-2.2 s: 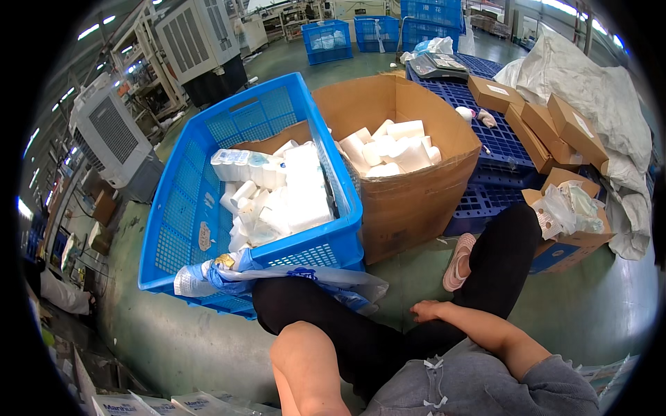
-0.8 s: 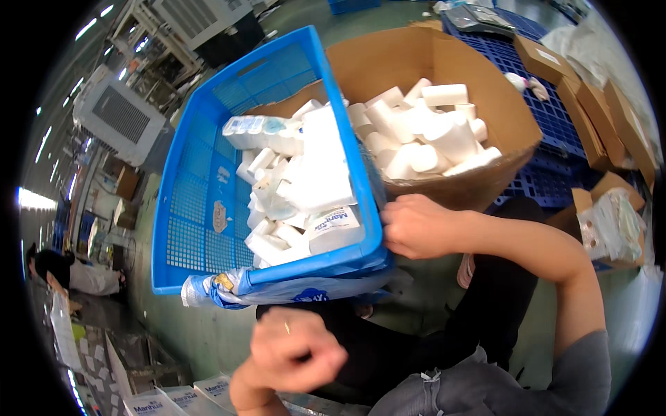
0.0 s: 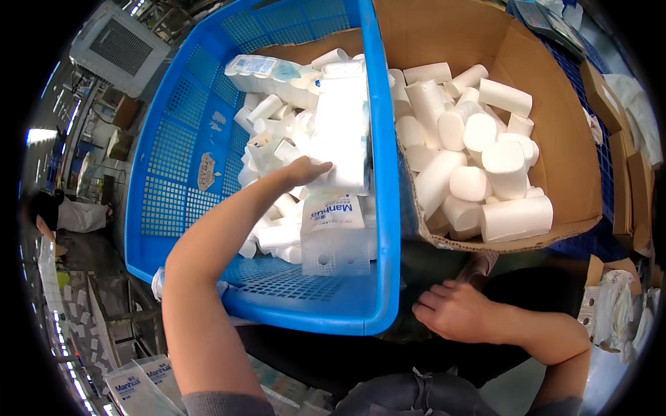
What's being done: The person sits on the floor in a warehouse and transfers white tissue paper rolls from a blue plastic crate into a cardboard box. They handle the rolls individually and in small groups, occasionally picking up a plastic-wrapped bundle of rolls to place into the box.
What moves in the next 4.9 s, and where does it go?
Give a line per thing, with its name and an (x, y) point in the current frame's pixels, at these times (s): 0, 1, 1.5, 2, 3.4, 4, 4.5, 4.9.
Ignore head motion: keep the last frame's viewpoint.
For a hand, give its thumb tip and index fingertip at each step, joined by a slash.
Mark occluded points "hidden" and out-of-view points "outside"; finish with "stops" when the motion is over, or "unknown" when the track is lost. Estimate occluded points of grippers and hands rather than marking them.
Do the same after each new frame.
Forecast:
empty clear plastic wrapping: (335, 224) (275, 185) (261, 126) (270, 34) (605, 299) (614, 306) (630, 300) (630, 300)
left hand: (333, 167)/(313, 171) (281, 186)/(274, 161) (262, 108)/(260, 99) (165, 8)/outside (460, 313)/(487, 296) (440, 311)/(456, 298) (441, 307)/(448, 307) (498, 291)/(494, 282)
right hand: (432, 319)/(431, 311) (454, 316)/(446, 304) (461, 321)/(454, 308) (434, 346)/(418, 323) (577, 299)/(577, 293) (604, 296)/(606, 294) (497, 190)/(477, 164) (509, 131)/(492, 99)

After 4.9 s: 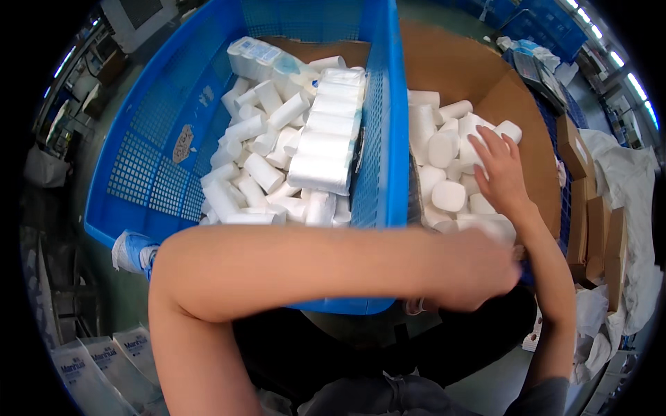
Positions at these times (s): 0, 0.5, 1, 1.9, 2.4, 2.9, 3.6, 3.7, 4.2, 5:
plastic tissue roll pack with blue logo: (329, 132) (330, 128) (332, 130) (242, 375) (452, 305) (454, 296) (476, 311) (472, 312) (471, 306) (469, 315)
left hand: (479, 282)/(474, 275) (315, 130)/(302, 136) (315, 143)/(319, 152) outside/(164, 302) (421, 347)/(430, 296) (435, 305)/(447, 274) (425, 289)/(463, 272) (422, 286)/(460, 271) stops
right hand: (488, 159)/(481, 130) (487, 138)/(480, 116) (481, 145)/(476, 135) outside/(454, 280) (460, 381)/(508, 322) unknown

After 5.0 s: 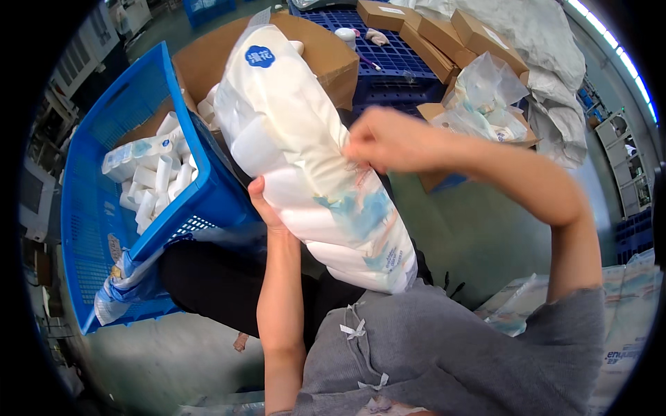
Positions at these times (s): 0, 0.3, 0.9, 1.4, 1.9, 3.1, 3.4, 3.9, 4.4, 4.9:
plastic tissue roll pack with blue logo: (312, 161) (317, 164) (319, 161) (339, 168) (344, 165) (309, 161) (320, 167) (241, 193) (257, 216) (265, 197)
left hand: (253, 179)/(289, 150) (260, 177)/(288, 154) (265, 166)/(293, 148) (283, 162)/(313, 153) (301, 166)/(317, 162) (358, 220)/(351, 179) (359, 237)/(317, 187) (295, 254)/(290, 223) (225, 290)/(207, 252) (243, 229)/(212, 186)
right hand: (345, 158)/(370, 169) (387, 236)/(398, 244) (391, 221)/(385, 188) (388, 206)/(374, 181) (396, 199)/(378, 181) (363, 199)/(360, 186) (373, 226)/(372, 208) (334, 249)/(322, 230) (358, 201)/(355, 201) (296, 157)/(293, 151)

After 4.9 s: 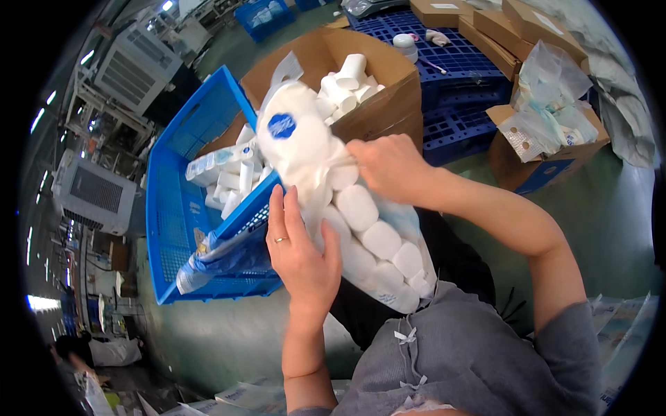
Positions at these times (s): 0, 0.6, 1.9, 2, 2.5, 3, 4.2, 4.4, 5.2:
plastic tissue roll pack with blue logo: (338, 198) (337, 207) (332, 202) (333, 202) (340, 207) (344, 213) (343, 207) (342, 208) (339, 211)
pair of white tissue rolls: hidden hidden (296, 142) (303, 142) (307, 145) (297, 143) (319, 199) (323, 200) hidden
left hand: (318, 223)/(291, 188) (299, 186)/(292, 144) (264, 134)/(268, 120) (269, 133)/(273, 120) (272, 131)/(277, 128) (271, 137)/(276, 134) (273, 140)/(276, 134) (275, 138)/(279, 131) (279, 224)/(280, 209)
right hand: (366, 164)/(364, 159) (362, 184)/(361, 180) (288, 106)/(284, 106) (286, 108)/(284, 108) (343, 166)/(284, 157) (332, 152)/(290, 134) (350, 201)/(302, 215) (349, 199)/(308, 213) (426, 276)/(421, 268)

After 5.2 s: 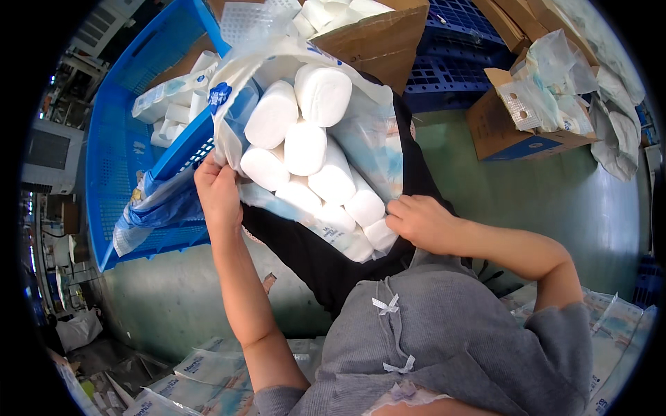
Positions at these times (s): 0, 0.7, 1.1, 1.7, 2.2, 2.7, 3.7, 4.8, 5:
plastic tissue roll pack with blue logo: (310, 146) outside (319, 8) outside outside outside outside outside (540, 73)
right hand: (406, 231)/(403, 223) outside outside outside outside outside outside outside (542, 84)/(540, 67)

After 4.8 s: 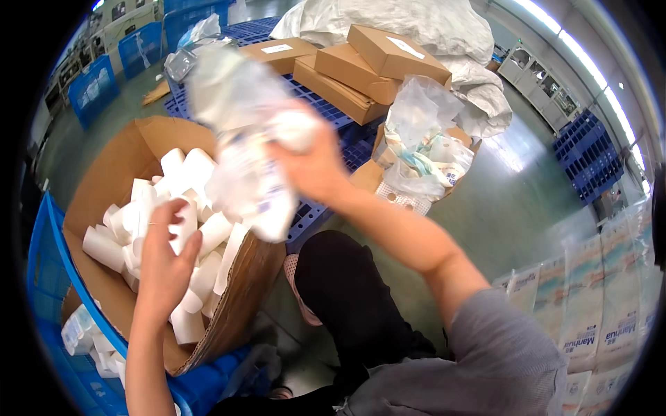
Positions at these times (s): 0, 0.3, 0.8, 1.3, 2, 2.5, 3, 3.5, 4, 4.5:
plastic tissue roll pack with blue logo: (250, 140) (407, 143) (424, 149) (414, 140) hidden hidden hidden hidden hidden hidden
narrow wrapped tissue pack with blue print: (79, 330) (79, 330) (79, 330) (79, 330) (79, 330) (79, 330) (88, 335) (85, 354) (110, 377) (112, 371)
left hand: (194, 235)/(184, 205) (226, 273)/(222, 252) (231, 288)/(230, 282) (224, 277)/(225, 273) unknown
right hand: (264, 148)/(264, 118) (413, 154)/(405, 137) (398, 189)/(396, 185) (411, 141)/(411, 141) (64, 312)/(63, 315) (122, 292)/(116, 290) (123, 299)/(124, 300) (108, 308)/(109, 306) (133, 354)/(112, 324) (148, 372)/(122, 359)

